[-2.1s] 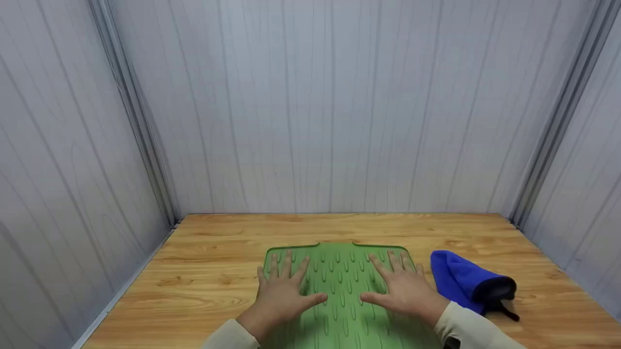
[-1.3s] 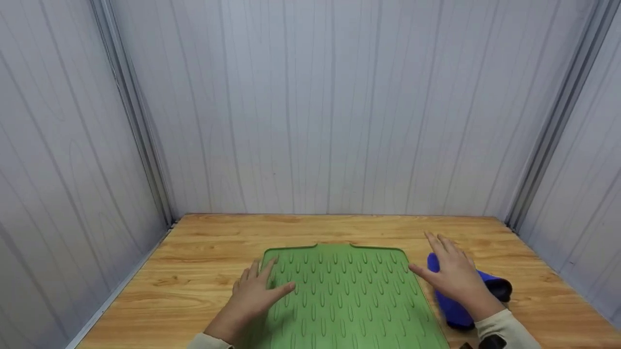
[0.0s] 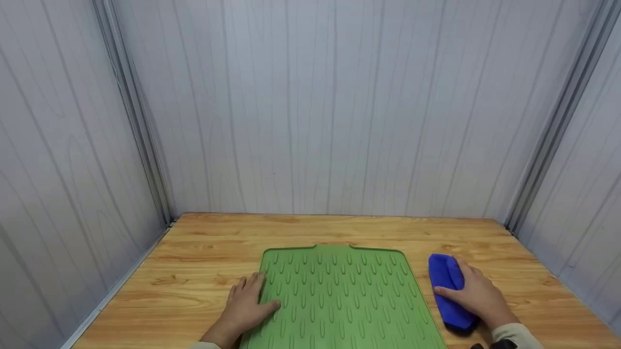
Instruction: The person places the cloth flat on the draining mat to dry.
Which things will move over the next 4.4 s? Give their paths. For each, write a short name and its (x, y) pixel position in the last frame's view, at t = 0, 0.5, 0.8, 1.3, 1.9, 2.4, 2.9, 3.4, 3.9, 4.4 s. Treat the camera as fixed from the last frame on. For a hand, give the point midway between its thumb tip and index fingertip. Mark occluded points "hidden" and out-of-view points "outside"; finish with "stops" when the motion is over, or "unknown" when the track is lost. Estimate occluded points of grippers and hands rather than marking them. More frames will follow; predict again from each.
blue cloth with black trim: (450, 291) (450, 291) (449, 291) (450, 291) (451, 290) (451, 287) (450, 281) (450, 275) (450, 270) (448, 268)
right hand: (444, 269) (444, 271) (443, 273) (445, 272) (448, 264) (451, 261) (453, 255) (455, 250) (456, 245) (455, 242)

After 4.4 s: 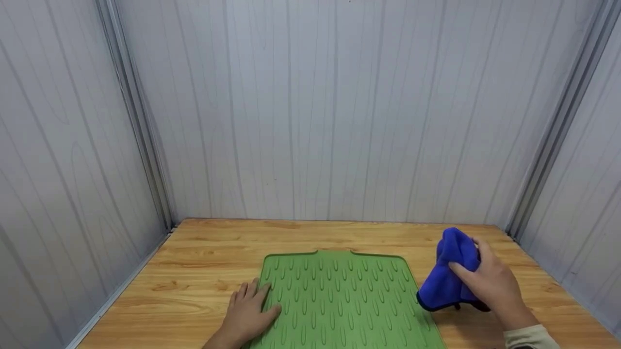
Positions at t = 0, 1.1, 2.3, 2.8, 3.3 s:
blue cloth with black trim: (451, 272) (444, 264) (412, 260) (402, 260) (388, 258)
right hand: (457, 248) (452, 240) (421, 234) (412, 234) (398, 232)

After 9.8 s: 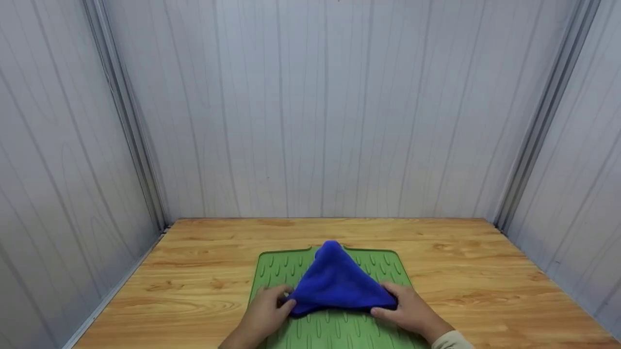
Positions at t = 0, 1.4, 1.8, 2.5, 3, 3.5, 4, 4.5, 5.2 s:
blue cloth with black trim: (338, 285) (332, 287) (333, 287) (340, 294) (342, 294) (350, 295) (348, 298) (347, 300) (345, 302)
right hand: (367, 295) (382, 284) (388, 281) (384, 285) (388, 283) (399, 281) (389, 279) (392, 283) (383, 287)

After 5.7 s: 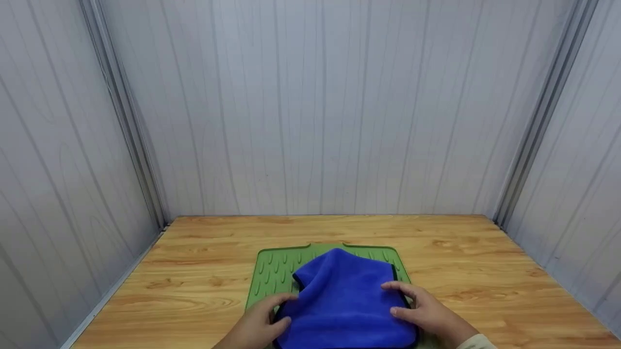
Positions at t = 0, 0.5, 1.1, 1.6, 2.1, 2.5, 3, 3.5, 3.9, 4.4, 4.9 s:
blue cloth with black trim: (344, 302) (346, 303) (344, 300) (347, 302) (347, 305) (346, 305) (348, 309) (344, 293) (343, 285) (341, 294) (341, 296)
left hand: (293, 308) (295, 312) (288, 277) (291, 288) (289, 287) (288, 284) (288, 289) (287, 256) (285, 237) (289, 254) (290, 260)
right hand: (382, 296) (386, 306) (387, 272) (389, 271) (392, 273) (390, 275) (388, 283) (388, 251) (382, 232) (374, 251) (373, 253)

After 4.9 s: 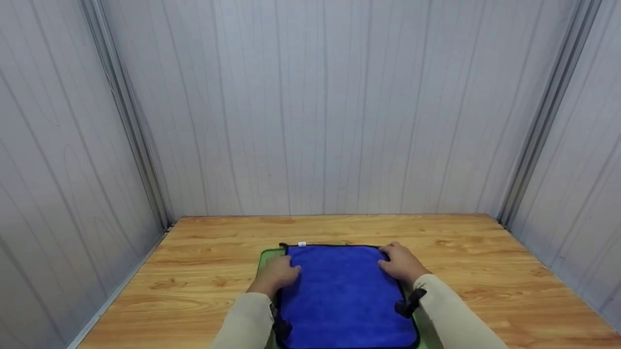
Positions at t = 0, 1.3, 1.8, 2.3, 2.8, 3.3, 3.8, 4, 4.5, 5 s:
left hand: (293, 261) (288, 320) (286, 331) (282, 339) (285, 303) (289, 260) (284, 255) stops
right hand: (376, 253) (398, 316) (400, 323) (402, 324) (395, 300) (376, 255) stops

